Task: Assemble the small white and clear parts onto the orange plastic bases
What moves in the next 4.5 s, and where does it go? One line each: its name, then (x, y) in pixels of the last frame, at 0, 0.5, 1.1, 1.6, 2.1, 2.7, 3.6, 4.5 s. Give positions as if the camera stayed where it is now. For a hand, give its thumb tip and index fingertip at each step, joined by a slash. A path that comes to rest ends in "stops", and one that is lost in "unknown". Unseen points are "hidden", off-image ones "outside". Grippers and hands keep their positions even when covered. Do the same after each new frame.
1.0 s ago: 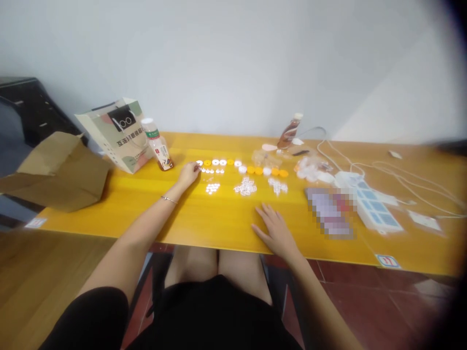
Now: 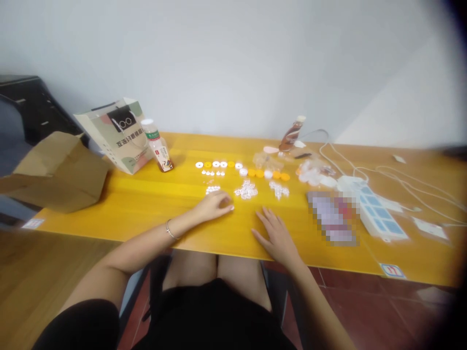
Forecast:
white plastic disc with center hole: (199, 165) (199, 166) (233, 204) (230, 206) (229, 201) stops
left hand: (231, 206)/(230, 203) (200, 168)/(198, 162) (234, 211)/(236, 201) (231, 212)/(233, 203) (230, 208)/(234, 198) (202, 183)/(205, 183) (229, 200)/(229, 201) (228, 203)/(231, 202)
right hand: (255, 231)/(257, 214) (255, 232)/(257, 213) (255, 232)/(257, 213) (255, 230)/(256, 213) (231, 208)/(233, 200) stops

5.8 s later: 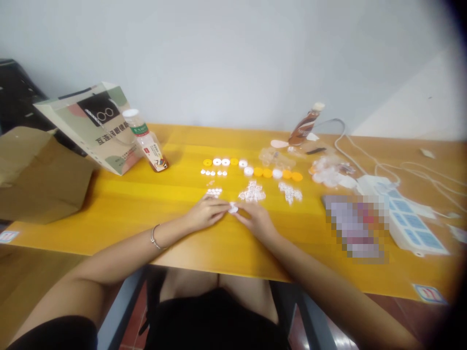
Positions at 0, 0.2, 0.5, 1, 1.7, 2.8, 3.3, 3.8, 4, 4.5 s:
white plastic disc with center hole: (233, 208) (233, 208) (234, 208) (234, 208) (233, 203) (237, 190) (234, 192) (234, 195) stops
left hand: (224, 213)/(232, 208) (224, 213)/(233, 209) (225, 214)/(233, 210) (227, 216)/(232, 212) (230, 203)/(231, 202) (207, 198)/(208, 196) unknown
right hand: (236, 213)/(232, 207) (236, 213)/(231, 209) (236, 213)/(231, 211) (237, 215)/(232, 212) (236, 209)/(232, 205) (240, 195)/(242, 189) (238, 197)/(240, 191) (236, 200)/(239, 193) (236, 202)/(238, 195) (237, 203)/(239, 197)

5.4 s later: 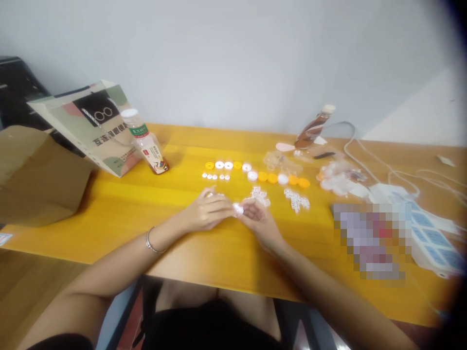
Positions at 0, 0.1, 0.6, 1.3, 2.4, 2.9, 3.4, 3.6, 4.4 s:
left hand: (224, 212)/(233, 211) (216, 200)/(224, 198) (210, 198)/(210, 195) (211, 198)/(211, 197) (236, 203)/(238, 207) (235, 203)/(236, 206) (236, 200)/(237, 203) (232, 189)/(234, 191) unknown

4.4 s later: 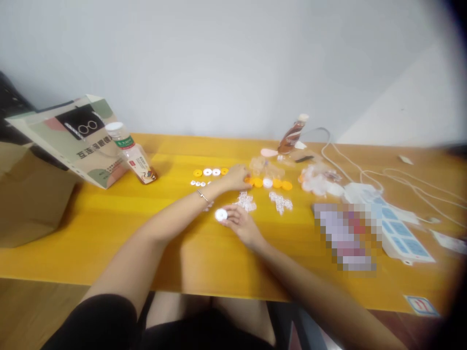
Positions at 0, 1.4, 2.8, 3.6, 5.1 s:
orange plastic base: hidden (209, 203) (221, 215) (221, 218) (225, 209)
right hand: (221, 222)/(224, 210) (226, 214)/(227, 203) (222, 221)/(223, 209) (224, 222)/(221, 211) (232, 208)/(223, 210)

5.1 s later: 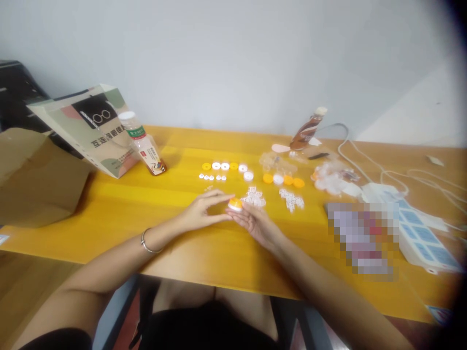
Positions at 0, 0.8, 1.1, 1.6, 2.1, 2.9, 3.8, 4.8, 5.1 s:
orange plastic base: (235, 203) (228, 217) (232, 225) stops
small white plastic frame: hidden hidden (284, 191) (282, 188) (250, 195) (251, 193) (241, 190) (236, 194) (233, 198)
small white plastic clip: hidden hidden hidden hidden (241, 203) (235, 198) (223, 190) (228, 193) (230, 197)
left hand: (228, 217)/(237, 197) (226, 225)/(234, 210) (227, 233)/(240, 215) (231, 236)/(240, 215) (242, 209)/(242, 202) (234, 202)/(234, 203) (225, 192)/(227, 185) (228, 196)/(227, 193) (229, 197)/(231, 195)
right hand: (242, 203)/(233, 204) (287, 184)/(289, 187) (281, 190)/(288, 193) (280, 188)/(283, 193) (250, 196)/(252, 195) (251, 194)/(255, 194) (243, 195)/(244, 193) (237, 200)/(238, 197) (234, 205)/(234, 199)

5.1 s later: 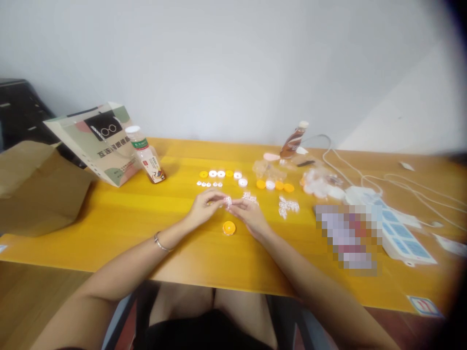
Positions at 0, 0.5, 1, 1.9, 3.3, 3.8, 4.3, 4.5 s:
right hand: (230, 207)/(230, 203) (230, 208)/(230, 204) (228, 209)/(229, 204) (228, 208)/(230, 207) (234, 204)/(237, 195) (229, 208)/(231, 198) stops

